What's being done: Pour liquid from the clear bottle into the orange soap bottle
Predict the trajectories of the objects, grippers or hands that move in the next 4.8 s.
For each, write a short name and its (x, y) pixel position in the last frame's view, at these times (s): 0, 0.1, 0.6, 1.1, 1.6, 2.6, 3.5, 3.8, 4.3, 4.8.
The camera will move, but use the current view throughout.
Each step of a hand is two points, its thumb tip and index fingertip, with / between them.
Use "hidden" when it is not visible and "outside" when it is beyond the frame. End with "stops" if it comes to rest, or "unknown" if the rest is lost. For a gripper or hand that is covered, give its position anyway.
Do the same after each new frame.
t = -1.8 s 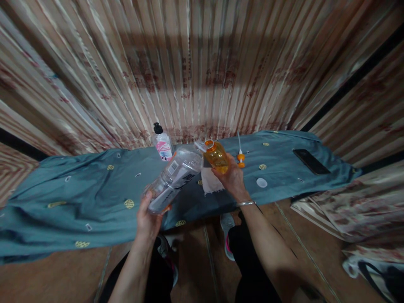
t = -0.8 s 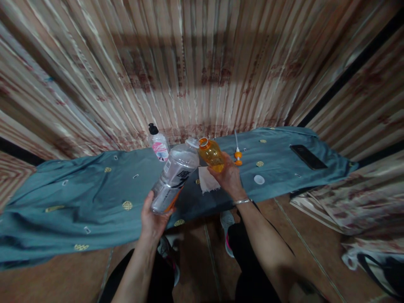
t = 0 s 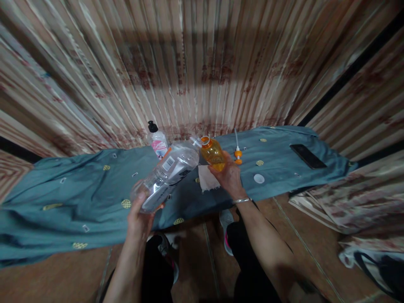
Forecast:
large clear plastic bottle: (168, 176) (167, 176) (164, 178) (164, 176) (163, 176) (158, 179) (153, 181) (153, 178) (155, 173) (157, 162)
left hand: (147, 192)/(147, 183) (149, 194)/(146, 182) (154, 206)/(136, 182) (156, 204)/(141, 181) (154, 203)/(144, 185) (146, 205)/(135, 184) (143, 205)/(130, 183) (143, 203)/(131, 182) (143, 195)/(131, 175) (143, 182)/(131, 160)

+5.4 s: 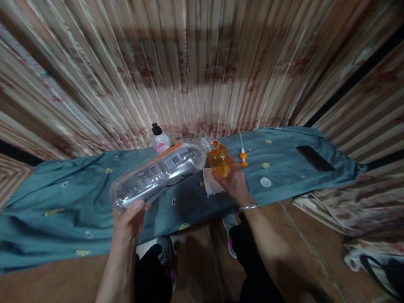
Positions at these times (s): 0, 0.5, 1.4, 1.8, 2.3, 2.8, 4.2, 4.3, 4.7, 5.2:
large clear plastic bottle: (159, 175) (158, 176) (155, 179) stops
left hand: (147, 197)/(132, 175) (145, 199)/(133, 180) (143, 202)/(130, 180) (142, 202)/(125, 178) (140, 203)/(122, 180) (140, 203)/(118, 176) (140, 203)/(119, 177) (141, 203)/(120, 178) (142, 202)/(118, 174) (140, 201)/(116, 174)

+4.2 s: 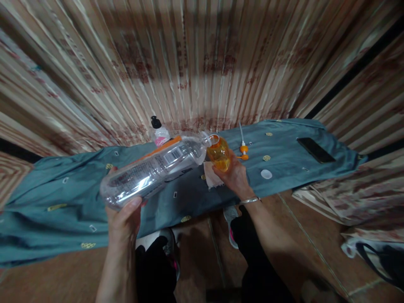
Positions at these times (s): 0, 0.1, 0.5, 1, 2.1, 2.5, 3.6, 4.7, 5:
left hand: (141, 195)/(119, 171) (142, 195)/(120, 172) (143, 194)/(118, 168) (142, 194)/(116, 169) (143, 193)/(132, 176) (143, 193)/(126, 169) (148, 192)/(126, 164) (146, 191)/(128, 167) (147, 191)/(133, 172)

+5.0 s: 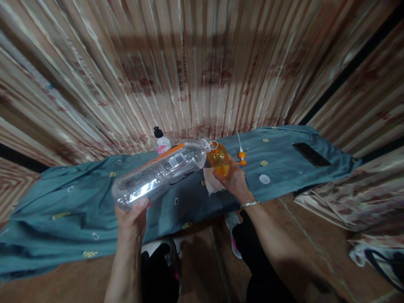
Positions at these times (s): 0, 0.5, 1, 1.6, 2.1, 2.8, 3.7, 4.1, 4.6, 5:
left hand: (151, 195)/(138, 178) (151, 195)/(137, 178) (151, 196)/(138, 182) (151, 194)/(139, 180) (150, 194)/(135, 178) (149, 195)/(133, 174) (152, 195)/(131, 169) (151, 194)/(122, 166) (151, 195)/(129, 170) (151, 195)/(130, 170)

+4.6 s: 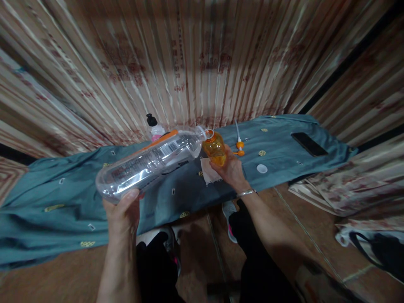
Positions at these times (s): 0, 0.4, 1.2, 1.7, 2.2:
left hand: (142, 186)/(119, 161) (143, 186)/(120, 161) (143, 186)/(125, 168) (143, 187)/(129, 169) (148, 188)/(131, 170)

